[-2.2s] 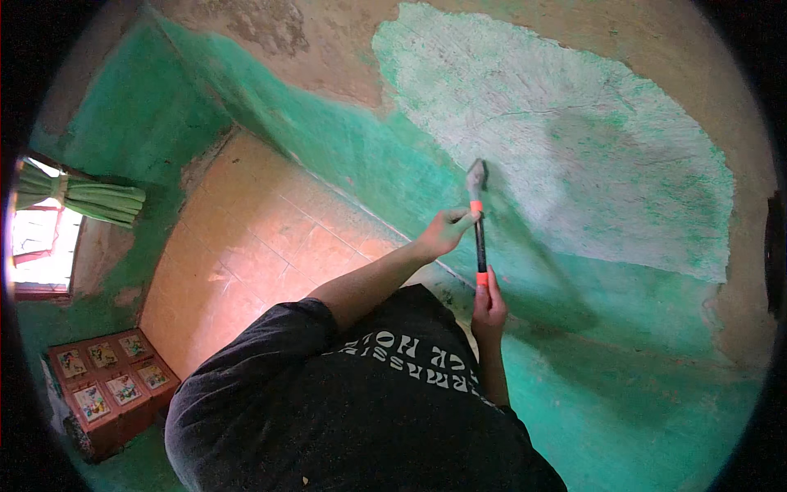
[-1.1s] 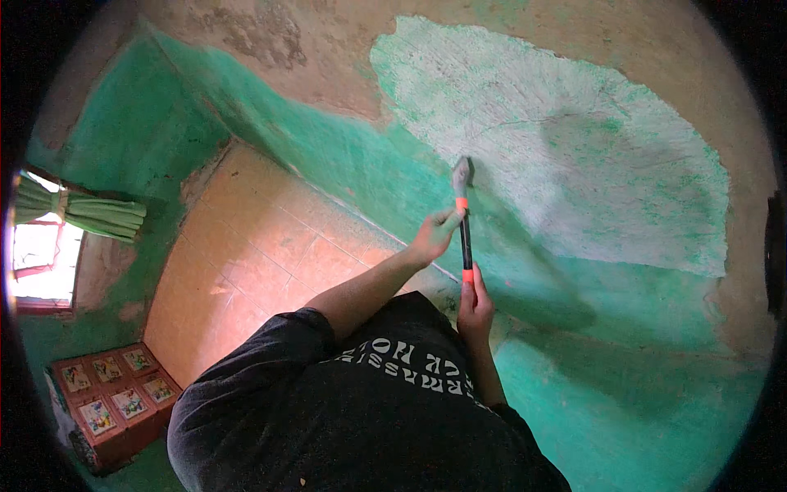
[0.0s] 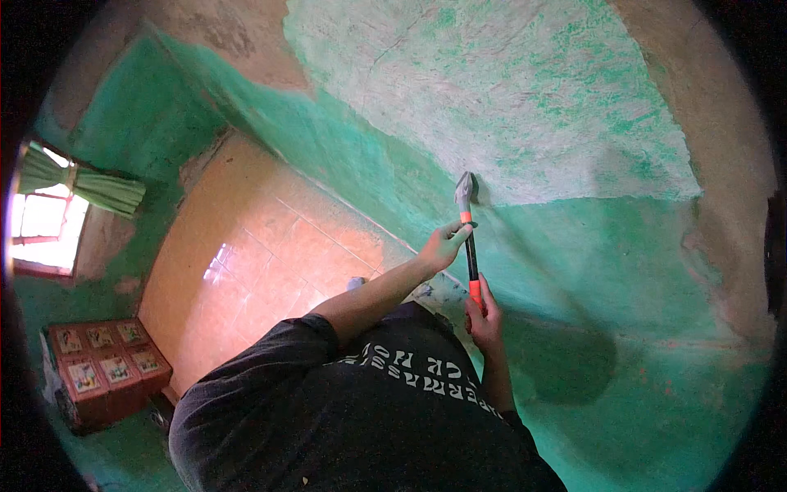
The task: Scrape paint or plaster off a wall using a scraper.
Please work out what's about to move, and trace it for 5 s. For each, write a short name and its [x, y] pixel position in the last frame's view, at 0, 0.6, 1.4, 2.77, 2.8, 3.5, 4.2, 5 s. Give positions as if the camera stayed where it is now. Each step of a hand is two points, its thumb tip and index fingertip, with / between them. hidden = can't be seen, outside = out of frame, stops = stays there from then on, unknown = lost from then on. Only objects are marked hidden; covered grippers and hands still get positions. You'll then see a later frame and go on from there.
long scraper with orange and black handle: [471, 244] [461, 234] [465, 237] [453, 237] [456, 238] [450, 229] [436, 217] [437, 219]
left hand: [470, 228]/[473, 230] [458, 213]/[462, 214] [464, 219]/[465, 221] [453, 219]/[457, 223] [455, 221]/[458, 225] [447, 211]/[452, 217] [434, 199]/[442, 204] [434, 199]/[444, 204]
right hand: [469, 302]/[477, 282] [467, 288]/[475, 266] [463, 288]/[473, 268] [450, 289]/[460, 272] [450, 290]/[461, 273] [448, 280]/[458, 264] [437, 271]/[449, 252] [438, 272]/[449, 253]

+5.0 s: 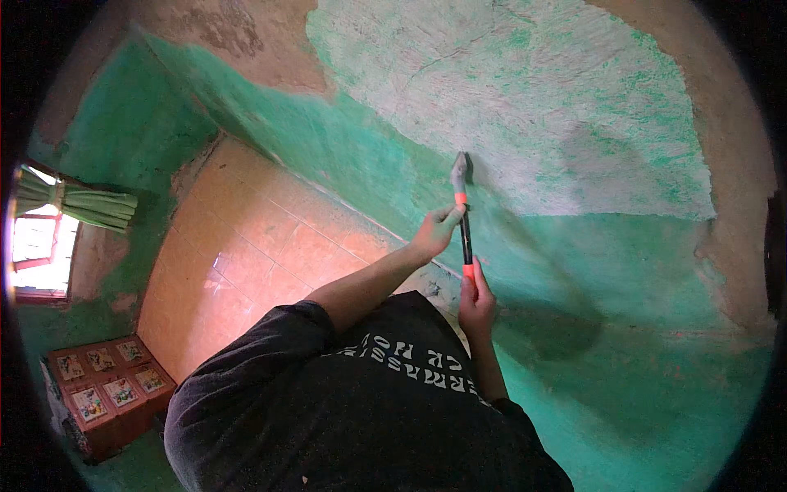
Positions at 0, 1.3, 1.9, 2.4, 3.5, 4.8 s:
long scraper with orange and black handle: [465, 226] [456, 216] [443, 208] [460, 222] [446, 213] [475, 235]
left hand: [463, 207]/[469, 210] [452, 196]/[458, 199] [441, 190]/[447, 197] [455, 198]/[457, 205] [449, 195]/[450, 199] [475, 215]/[478, 221]
right hand: [470, 280]/[478, 260] [462, 273]/[471, 252] [452, 260]/[459, 242] [463, 272]/[471, 254] [448, 265]/[457, 246] [474, 283]/[482, 265]

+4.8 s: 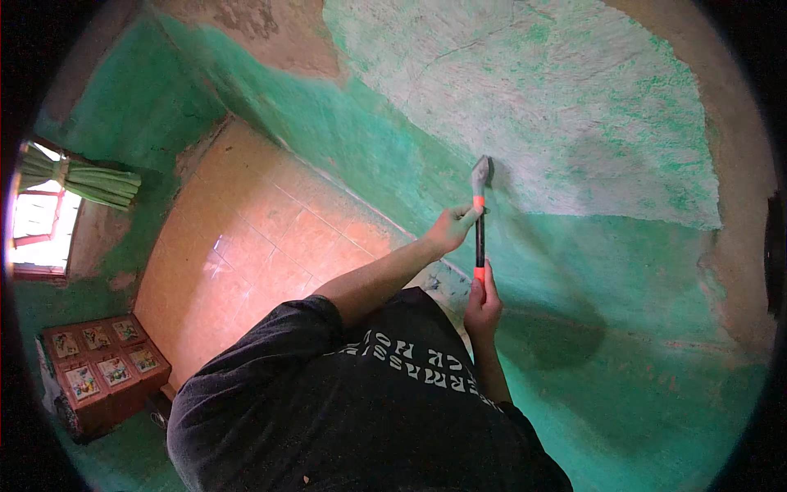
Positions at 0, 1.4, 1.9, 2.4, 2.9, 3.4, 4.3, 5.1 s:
long scraper with orange and black handle: [480, 229] [478, 237] [492, 245] [497, 245] [485, 245] [482, 234] [486, 223] [475, 221]
left hand: [481, 209]/[484, 216] [477, 210]/[482, 220] [486, 212]/[491, 220] [489, 206]/[494, 212] [485, 214]/[481, 221] [476, 204]/[473, 214] [486, 196]/[483, 204] [475, 196]/[474, 202]
right hand: [476, 278]/[485, 260] [480, 297]/[493, 274] [496, 301]/[512, 276] [499, 301]/[515, 274] [490, 296]/[491, 274] [493, 285]/[501, 263] [491, 279]/[498, 256] [472, 278]/[487, 255]

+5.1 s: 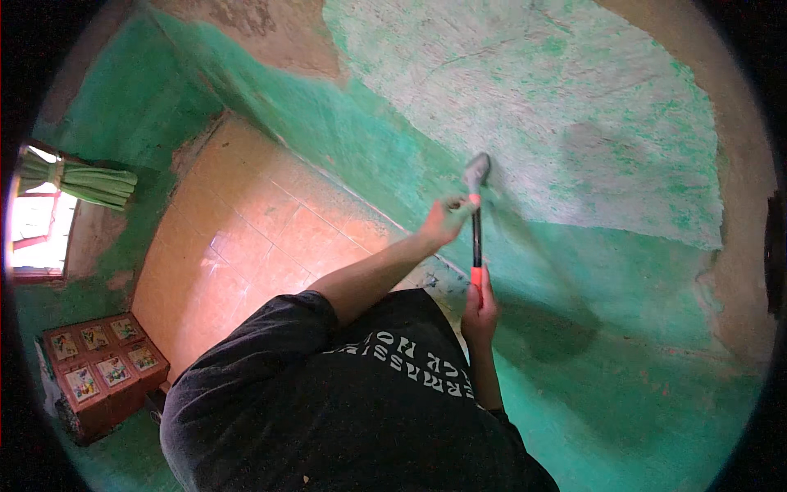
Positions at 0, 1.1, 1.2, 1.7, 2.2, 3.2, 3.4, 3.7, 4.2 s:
long scraper with orange and black handle: [476, 228] [453, 211] [455, 213] [454, 216] [463, 221] [454, 214] stops
left hand: [477, 202]/[475, 207] [454, 185]/[455, 193] [456, 188]/[454, 199] [456, 190]/[453, 201] [465, 196]/[462, 204] [454, 190]/[451, 196] stops
right hand: [472, 286]/[488, 262] [451, 271]/[465, 251] stops

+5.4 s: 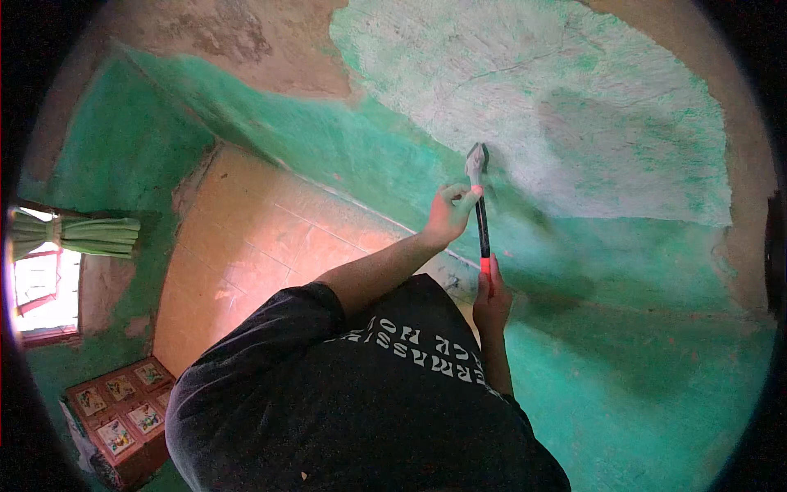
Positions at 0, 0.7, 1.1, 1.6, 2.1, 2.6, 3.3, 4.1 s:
long scraper with orange and black handle: [482, 218] [474, 217] [480, 217] [471, 211] [469, 207] [482, 217] [528, 249] [537, 250]
left hand: [475, 192]/[472, 195] [472, 193]/[468, 194] [477, 191]/[473, 193] [470, 187]/[467, 191] [466, 182]/[464, 189] [473, 187]/[471, 197] [526, 225]/[517, 227] [537, 225]/[527, 226]
right hand: [481, 275]/[490, 254] [474, 275]/[484, 257] [482, 271]/[494, 250] [479, 270]/[488, 250] [478, 266]/[487, 245] [484, 270]/[495, 249] [529, 300]/[537, 280] [543, 297]/[549, 273]

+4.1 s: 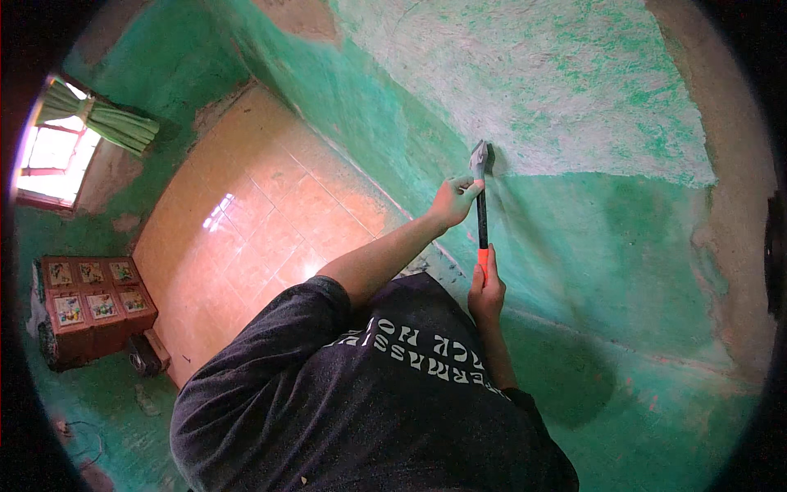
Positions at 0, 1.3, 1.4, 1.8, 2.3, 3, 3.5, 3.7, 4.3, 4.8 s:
long scraper with orange and black handle: [482, 213] [470, 212] [467, 213] [466, 212] stops
left hand: [484, 184]/[480, 189] [474, 185]/[470, 190] [473, 185]/[468, 190] [471, 188]/[466, 191] [471, 189]/[466, 188] [472, 194]/[466, 194] [473, 193]/[469, 196] [471, 189]/[467, 193] stops
right hand: [479, 268]/[493, 245] [459, 265]/[477, 247] [454, 265]/[472, 247] [450, 264]/[467, 248] [445, 263]/[462, 250] [444, 265]/[461, 252] [445, 263]/[464, 249] [445, 263]/[461, 250] [439, 261]/[455, 249] [438, 261]/[452, 252]

